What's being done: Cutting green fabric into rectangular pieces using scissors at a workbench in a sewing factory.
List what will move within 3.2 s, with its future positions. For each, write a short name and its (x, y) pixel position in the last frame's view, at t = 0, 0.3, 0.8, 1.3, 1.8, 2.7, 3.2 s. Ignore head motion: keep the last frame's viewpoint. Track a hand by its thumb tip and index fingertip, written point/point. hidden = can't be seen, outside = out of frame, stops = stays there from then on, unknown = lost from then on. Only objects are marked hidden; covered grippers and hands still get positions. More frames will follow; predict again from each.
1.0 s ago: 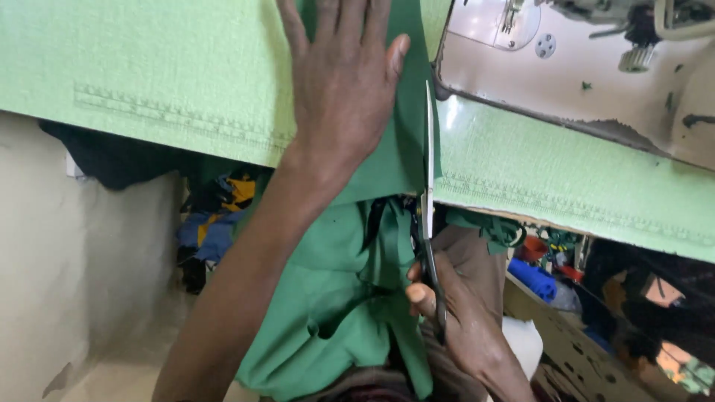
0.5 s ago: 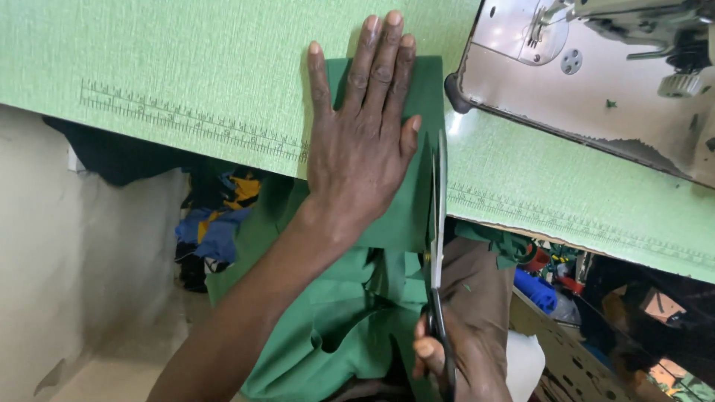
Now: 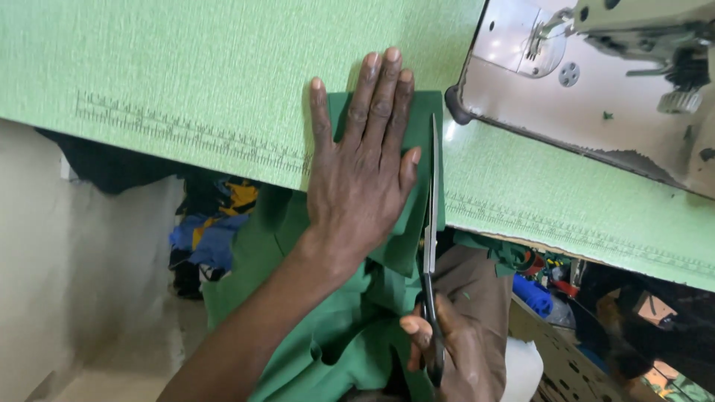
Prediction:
black-handled scissors: (429, 255) (428, 227) (509, 295) (509, 237) (554, 258) (668, 176) (668, 176)
rectangular green fabric piece: (385, 176) (385, 178) (376, 171) (418, 193) (406, 176) (370, 131) outside
left hand: (420, 144)/(406, 74) (419, 148)/(405, 77) (411, 94)/(413, 87) (439, 140)/(434, 97) (439, 88)/(404, 9) (379, 204)/(376, 152) outside
right hand: (415, 317)/(408, 328) (403, 282)/(403, 289) (470, 327)/(439, 339) (487, 305)/(526, 277) (515, 304)/(519, 315) (397, 193)/(400, 185) outside

